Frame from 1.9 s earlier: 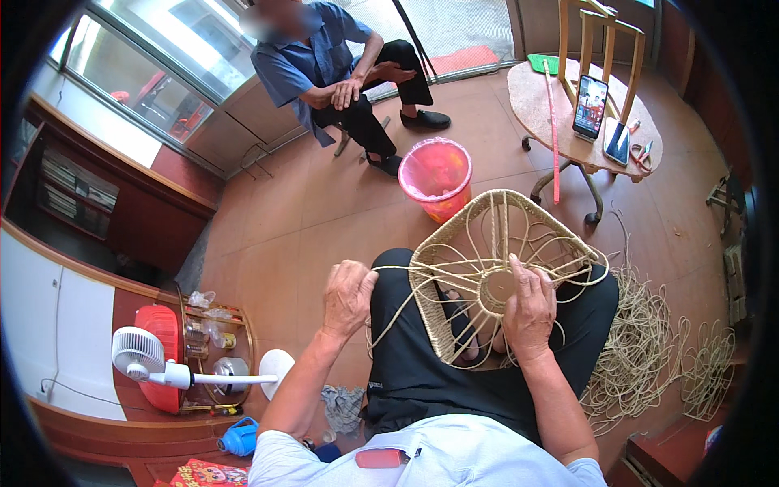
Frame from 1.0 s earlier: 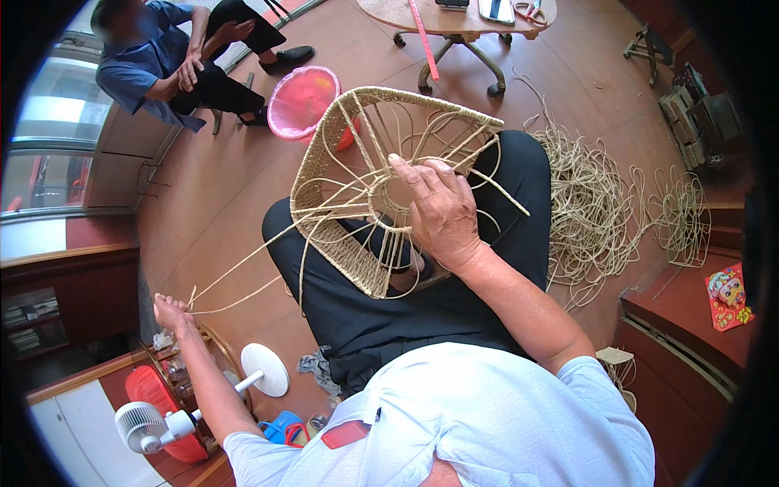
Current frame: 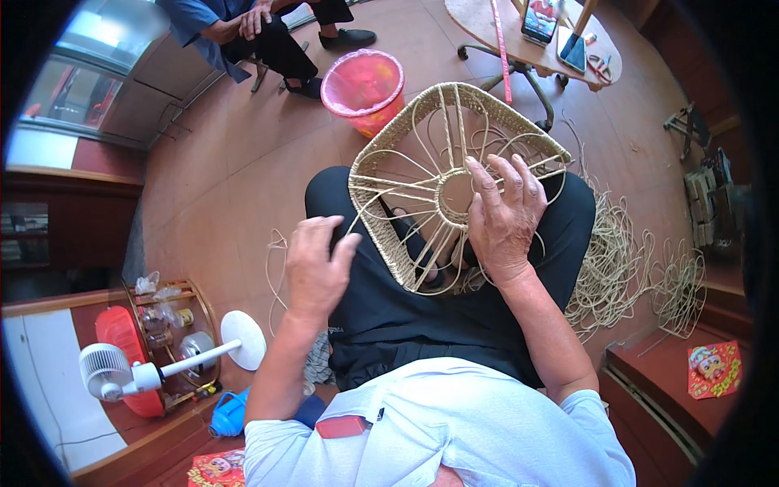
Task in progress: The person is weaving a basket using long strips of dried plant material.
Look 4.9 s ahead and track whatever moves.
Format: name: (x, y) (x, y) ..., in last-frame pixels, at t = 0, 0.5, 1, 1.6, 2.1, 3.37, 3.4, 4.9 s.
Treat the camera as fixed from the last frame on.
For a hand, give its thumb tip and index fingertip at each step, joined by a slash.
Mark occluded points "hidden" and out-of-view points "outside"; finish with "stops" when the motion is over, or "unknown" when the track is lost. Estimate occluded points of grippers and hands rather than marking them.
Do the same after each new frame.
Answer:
partly woven basket with spoked frame: (453, 189) (453, 189) (456, 189) (458, 186) (448, 187) (457, 189) (457, 187) (448, 170)
long tan weaving strand: (351, 226) (412, 234) (442, 248) (390, 216) (402, 224) (344, 208) (344, 207) (285, 268)
left hand: (349, 234)/(338, 218) (404, 258)/(406, 252) (443, 281)/(440, 276) (379, 222)/(381, 213) (393, 230)/(386, 224) (418, 267)/(421, 261) (419, 269)/(422, 263) (415, 225)/(413, 222)
right hand: (488, 198)/(474, 159) (452, 187)/(433, 171) (455, 188)/(441, 182) (431, 204)/(443, 187) (422, 207)/(433, 189) (444, 213)/(435, 180) (444, 213)/(435, 179) (465, 168)/(467, 153)

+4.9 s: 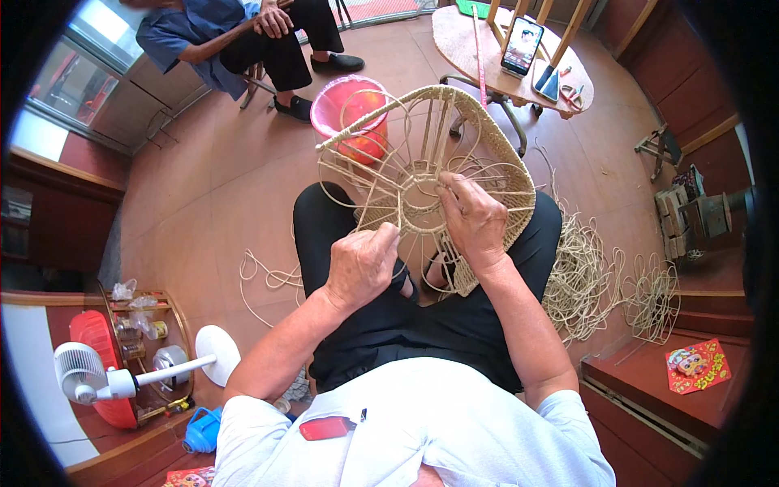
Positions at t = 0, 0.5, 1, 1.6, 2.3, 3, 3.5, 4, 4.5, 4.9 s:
long tan weaving strand: (270, 275) (269, 281) (269, 280) (339, 238) (286, 181) (381, 205) (377, 283) (317, 278) (262, 295) (339, 232)
left hand: (394, 239)/(393, 236) (393, 241)/(392, 238) (396, 239)/(390, 236) (330, 278)/(328, 264) (354, 209)/(361, 190) (369, 223)/(371, 206) (423, 322)/(425, 309) (281, 285)/(255, 263) (210, 322)/(208, 319) (321, 216)/(313, 195)
right hand: (441, 188)/(443, 174) (444, 200)/(431, 173) (436, 188)/(418, 178) (402, 187)/(418, 171) (395, 190)/(409, 178) (396, 180)/(409, 164) (397, 200)/(406, 162) (397, 184)/(411, 133) (393, 184)/(419, 142) (395, 198)/(428, 164)

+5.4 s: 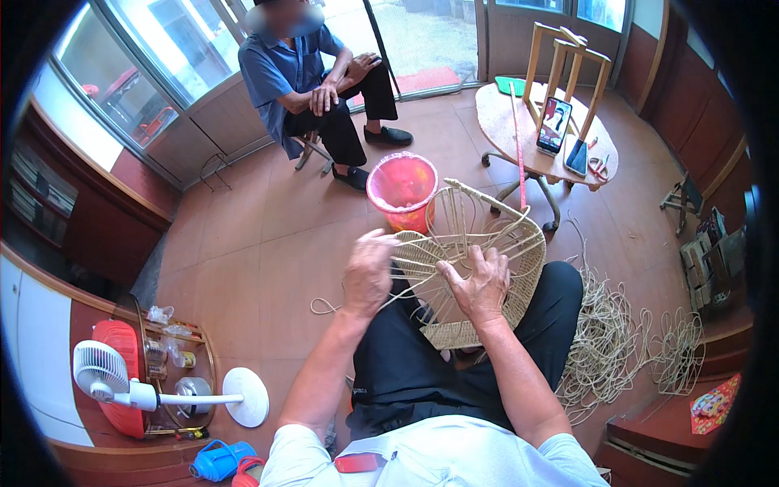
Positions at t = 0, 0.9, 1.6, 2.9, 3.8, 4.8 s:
long tan weaving strand: (399, 292) (408, 294) (267, 305) (422, 281) (430, 287) (310, 309)
left hand: (392, 250)/(397, 241) (428, 245)/(424, 245) (201, 323)/(193, 327) (413, 298)/(409, 283) (418, 304)/(417, 299) (404, 254)/(403, 249)
right hand: (441, 266)/(470, 253) (438, 263)/(466, 250) (437, 267)/(463, 253) (466, 263)/(473, 242) (468, 253)/(457, 233) (443, 263)/(452, 258)

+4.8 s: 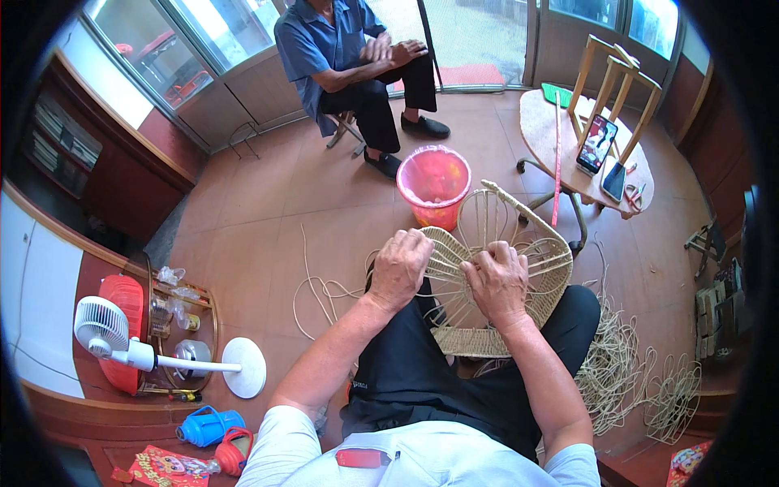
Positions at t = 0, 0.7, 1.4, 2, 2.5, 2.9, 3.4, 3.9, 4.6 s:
long tan weaving strand: (323, 292) (322, 288) (327, 284) (428, 290) (415, 299) (429, 290) (408, 254) (407, 253) (414, 267)
left hand: (427, 251)/(427, 246) (429, 270)/(439, 256) (430, 267)/(438, 259) (454, 318)/(454, 315) (448, 329)/(452, 322) (416, 296)/(421, 290) (420, 280)/(421, 271) (424, 279)/(422, 271) (448, 308)/(449, 303)
right hand: (465, 266)/(476, 263) (466, 263)/(478, 259) (466, 265)/(478, 262) (469, 279)/(480, 251) (468, 290)/(476, 242) (460, 281)/(473, 247) (462, 282)/(477, 260) (461, 280)/(476, 259) (465, 276)/(477, 254)

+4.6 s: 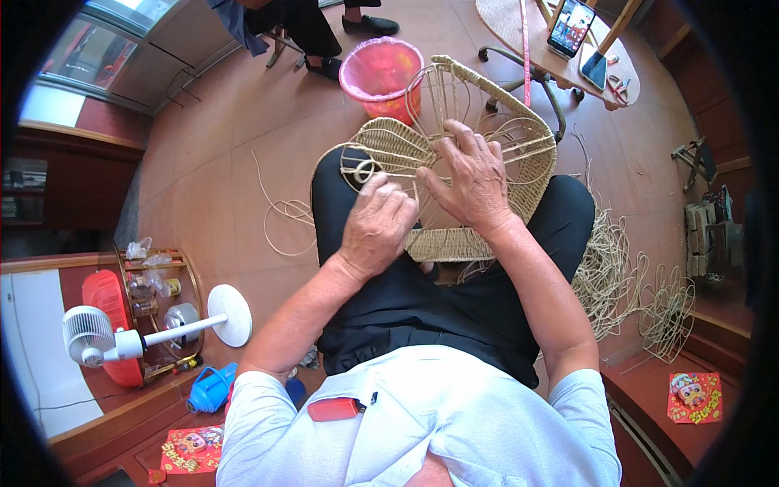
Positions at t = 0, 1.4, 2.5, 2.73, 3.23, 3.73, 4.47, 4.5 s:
partly woven basket with spoked frame: (455, 166) (455, 168) (457, 165) (456, 166) (460, 162) (466, 155) (448, 201) (445, 199)
long tan weaving strand: (365, 170) (381, 219) (367, 199) (289, 214) (333, 154) (340, 118) (395, 180) (391, 180)
left hand: (412, 213)/(412, 206) (403, 254)/(409, 236) (416, 228)/(415, 225) (452, 247)/(452, 244) (459, 245)/(458, 244) (450, 235)/(446, 234) (378, 195)/(372, 191) (373, 193)/(368, 187)
right hand: (426, 173)/(437, 146) (429, 191)/(439, 142) (426, 193)/(438, 148) (428, 192)/(436, 145) (442, 174)/(409, 150) (447, 140)/(433, 123) (459, 181)/(475, 154) (455, 181)/(472, 152)

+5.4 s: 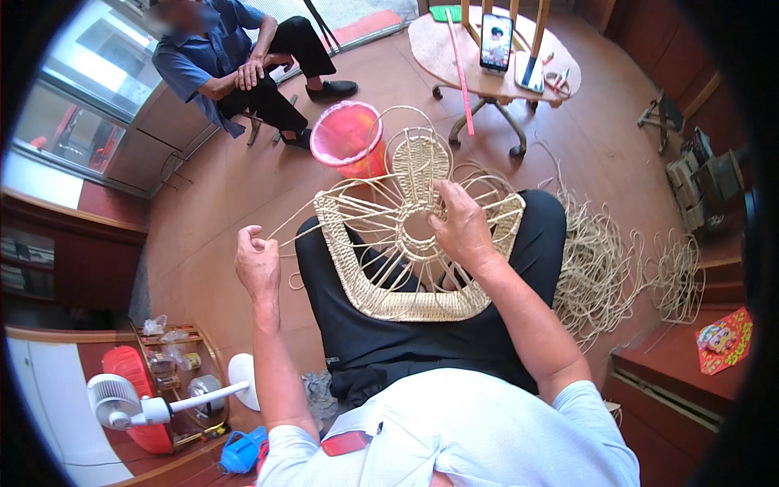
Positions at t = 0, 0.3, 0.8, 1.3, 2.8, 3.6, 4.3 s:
long tan weaving strand: (290, 223) (270, 259) (302, 277) (362, 202) (344, 248) (328, 250) (276, 282)
left hand: (264, 242)/(259, 232) (239, 279)/(238, 275) (266, 263)/(251, 243) (349, 213)/(351, 203) (313, 228)/(312, 226) (307, 250)/(302, 239) (232, 324)/(231, 327)
right hand: (431, 215)/(434, 183) (429, 217)/(433, 183) (437, 216)/(442, 181) (431, 219)/(434, 184) (432, 219)/(437, 182) (437, 215)/(440, 178) (416, 214)/(400, 198)

